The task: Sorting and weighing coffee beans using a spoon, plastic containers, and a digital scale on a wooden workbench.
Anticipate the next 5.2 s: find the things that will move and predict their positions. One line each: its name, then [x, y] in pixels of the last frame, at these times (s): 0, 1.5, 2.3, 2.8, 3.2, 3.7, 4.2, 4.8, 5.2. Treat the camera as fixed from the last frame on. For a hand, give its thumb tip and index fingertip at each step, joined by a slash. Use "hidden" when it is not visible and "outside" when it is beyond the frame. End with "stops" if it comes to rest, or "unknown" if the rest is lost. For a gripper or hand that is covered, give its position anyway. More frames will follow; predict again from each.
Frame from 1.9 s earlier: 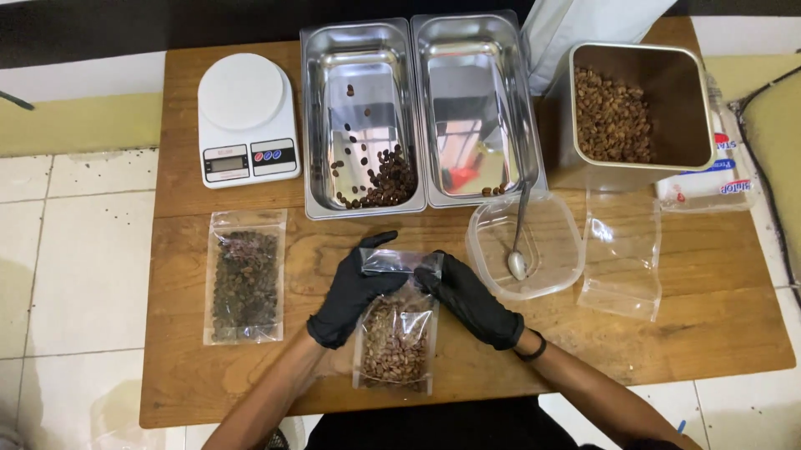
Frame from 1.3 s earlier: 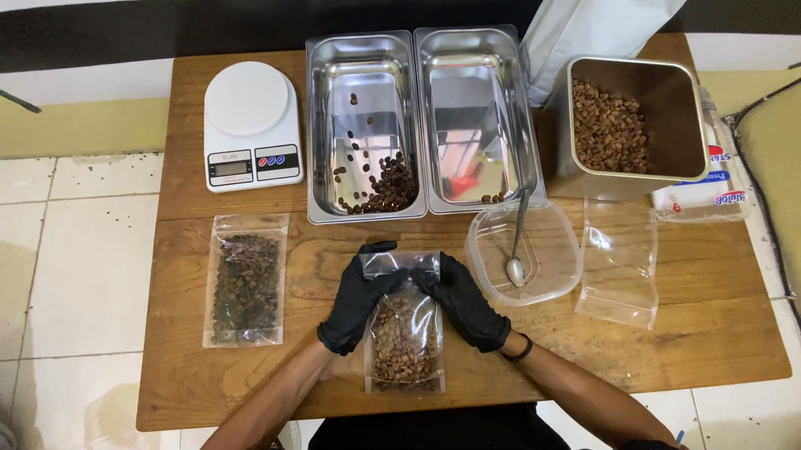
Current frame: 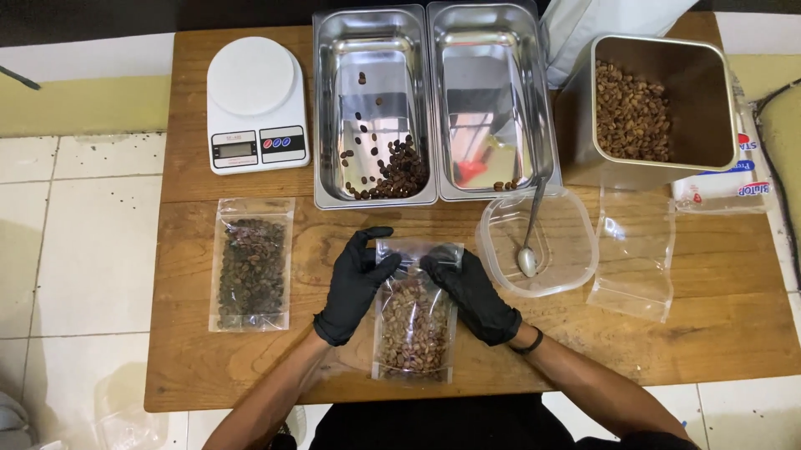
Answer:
clear pouch of light brown coffee beans: [416, 312] [422, 322] [403, 308] [404, 307] [402, 301] [399, 291] [402, 295] [400, 309] [609, 280]
left hand: [405, 254]/[393, 227] [400, 265]/[392, 228] [423, 335]/[412, 283] [423, 335]/[408, 279] [403, 364]/[394, 312] [373, 333]/[391, 303] [358, 330]/[355, 294] [381, 350]/[367, 283] [337, 329]/[347, 286]
right hand: [421, 264]/[422, 254] [431, 259]/[421, 256] [411, 334]/[411, 283] [413, 334]/[409, 281] [409, 380]/[395, 319] [414, 351]/[399, 314] [435, 306]/[442, 263] [420, 335]/[413, 300] [630, 322]/[635, 304]

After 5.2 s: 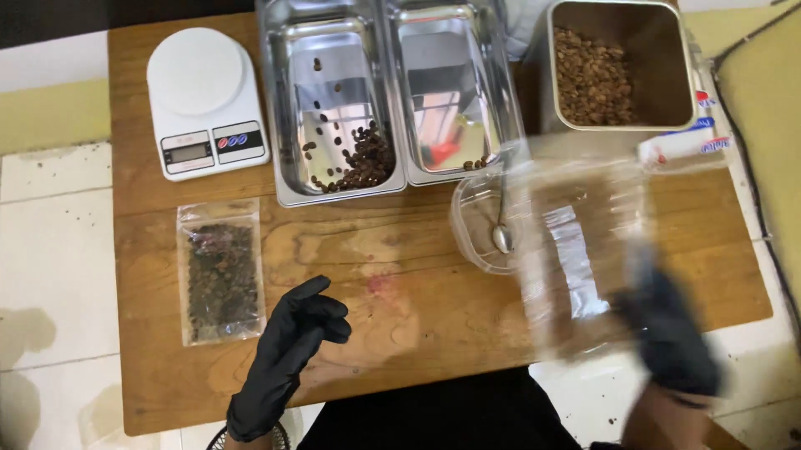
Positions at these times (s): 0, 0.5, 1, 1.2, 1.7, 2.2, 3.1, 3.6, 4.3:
clear pouch of light brown coffee beans: [586, 254] [659, 234] [622, 224] [614, 222] [602, 241] [613, 237] stops
white digital kitchen scale: [206, 105] [206, 105] [206, 105] [206, 105] [206, 105] [212, 103] [165, 220] [407, 282] [419, 267]
clear square plastic container: [501, 217] [501, 217] [501, 217] [501, 217] [501, 217] [501, 217] [534, 222] [513, 229] [430, 231]
left hand: [317, 329]/[324, 284] [306, 311]/[314, 272] [236, 277]/[224, 253] [276, 292]/[228, 249] [217, 248]/[183, 212] [216, 132]/[139, 77] [115, 256]/[72, 200] [365, 294]/[351, 250] [387, 284]/[357, 244]
right hand: [610, 293]/[614, 275] [671, 254]/[668, 241] [569, 246]/[614, 194] [570, 242]/[610, 199] [621, 243]/[625, 212] [538, 196]/[545, 154] [580, 186]/[559, 175] [564, 181]/[548, 169] [460, 189]/[463, 171]

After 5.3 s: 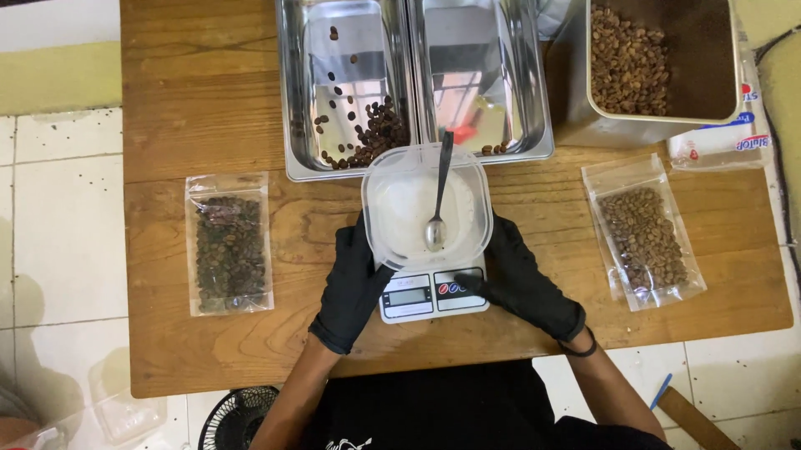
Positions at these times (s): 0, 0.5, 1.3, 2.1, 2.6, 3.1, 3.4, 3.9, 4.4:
metal spoon: [441, 194] [441, 194] [430, 219] [355, 5] [341, 104] [356, 125] [356, 124] [387, 125] [383, 90]
left hand: [397, 257]/[367, 213] [395, 263]/[369, 212] [350, 243]/[337, 191] [309, 177]/[273, 136] [309, 163]/[263, 123] [308, 166]/[264, 126] [310, 169]/[265, 128] [312, 173]/[270, 132] [314, 175]/[274, 138]
right hand: [448, 284]/[475, 208] [445, 291]/[477, 214] [420, 167]/[416, 162] outside/[379, 8] [354, 87]/[359, 82] [364, 95]/[372, 88] [372, 92]/[373, 90] [392, 108]/[395, 91] [407, 56]/[390, 67]

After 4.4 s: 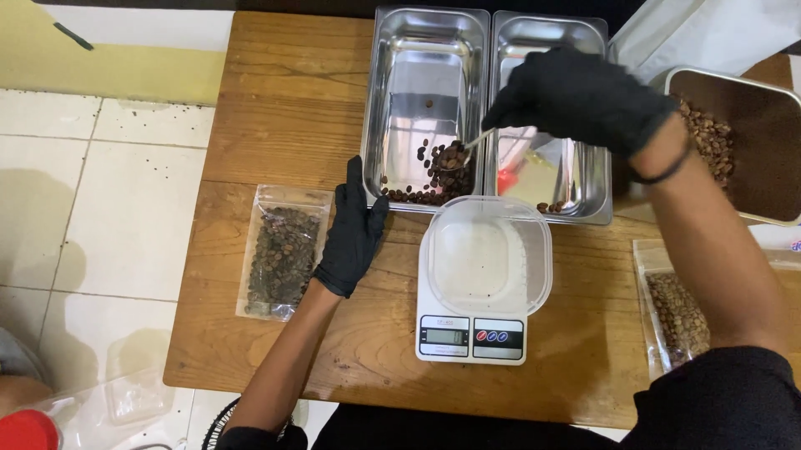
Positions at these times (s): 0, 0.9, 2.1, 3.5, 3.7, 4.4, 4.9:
metal spoon: [476, 143] [466, 81] [460, 152] [421, 124] [424, 143] [440, 160] [466, 154]
right hand: [502, 116]/[482, 122] [500, 59]/[495, 67] [469, 134]/[459, 130] [446, 98]/[448, 94] [425, 133]/[418, 128] [441, 142]/[445, 126] [473, 141]/[462, 138]

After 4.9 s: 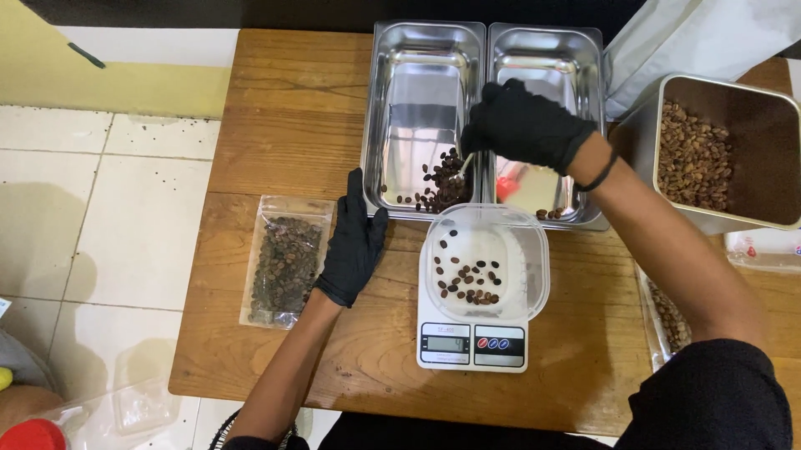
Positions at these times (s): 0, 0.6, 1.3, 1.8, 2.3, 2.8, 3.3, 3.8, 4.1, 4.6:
metal spoon: [466, 164] [495, 203] [395, 156] [401, 158] [423, 179] [462, 164] [472, 152] [487, 202] [471, 109] [454, 132]
right hand: [471, 151]/[461, 148] [539, 178]/[497, 175] [405, 144]/[413, 125] [423, 137]/[430, 130] [418, 166]/[425, 150] [462, 149]/[468, 133] [512, 112]/[474, 131] [522, 179]/[501, 167] [501, 78]/[481, 84] [456, 116]/[452, 113]

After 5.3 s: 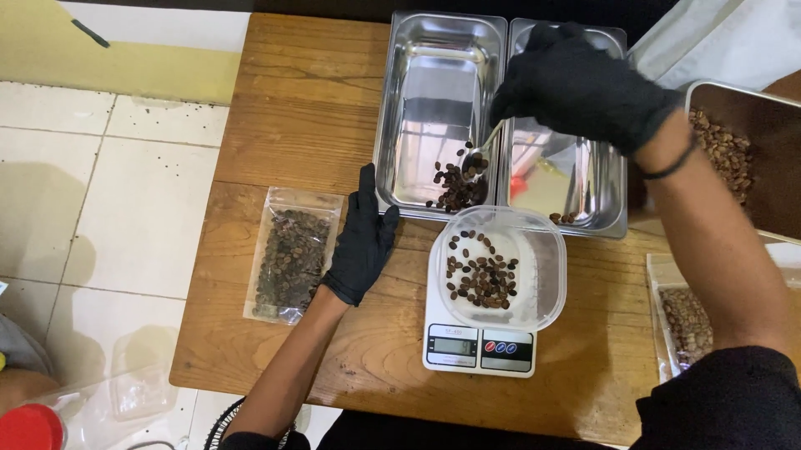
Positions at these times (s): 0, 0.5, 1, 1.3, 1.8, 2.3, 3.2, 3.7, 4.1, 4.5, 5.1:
metal spoon: [488, 139] [495, 157] [477, 112] [472, 134] [448, 144] [474, 163] [492, 143] [475, 137] [472, 172] [478, 168] [494, 206]
right hand: [513, 110]/[495, 115] [555, 131]/[502, 118] [505, 66]/[499, 84] [487, 106]/[490, 92] [465, 115]/[457, 125] [481, 142]/[478, 139] [512, 117]/[549, 99] [479, 112]/[484, 101] [463, 152]/[473, 134] [485, 150]/[479, 146] [549, 170]/[509, 184]

